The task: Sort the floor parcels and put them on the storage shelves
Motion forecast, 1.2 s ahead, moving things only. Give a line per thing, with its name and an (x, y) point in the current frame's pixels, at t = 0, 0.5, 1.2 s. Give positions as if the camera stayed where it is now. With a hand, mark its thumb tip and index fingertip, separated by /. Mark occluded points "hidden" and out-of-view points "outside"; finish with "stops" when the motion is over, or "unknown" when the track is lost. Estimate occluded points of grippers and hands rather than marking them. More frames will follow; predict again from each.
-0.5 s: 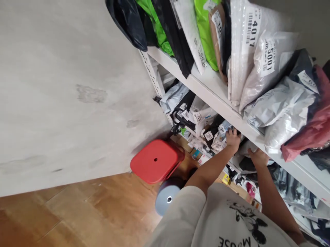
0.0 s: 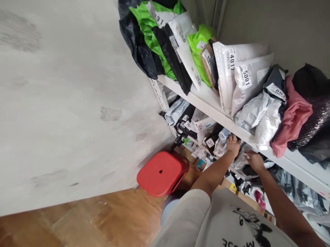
left hand: (238, 143)/(240, 142) (198, 121)/(199, 122) (202, 129)/(202, 125)
right hand: (244, 154)/(244, 153) (209, 144)/(209, 137) (213, 150)/(212, 141)

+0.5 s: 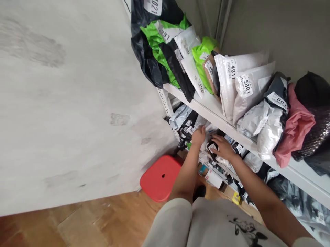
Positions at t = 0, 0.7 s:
left hand: (202, 127)/(203, 127) (206, 134)/(206, 130)
right hand: (212, 150)/(212, 142) (216, 156)/(216, 147)

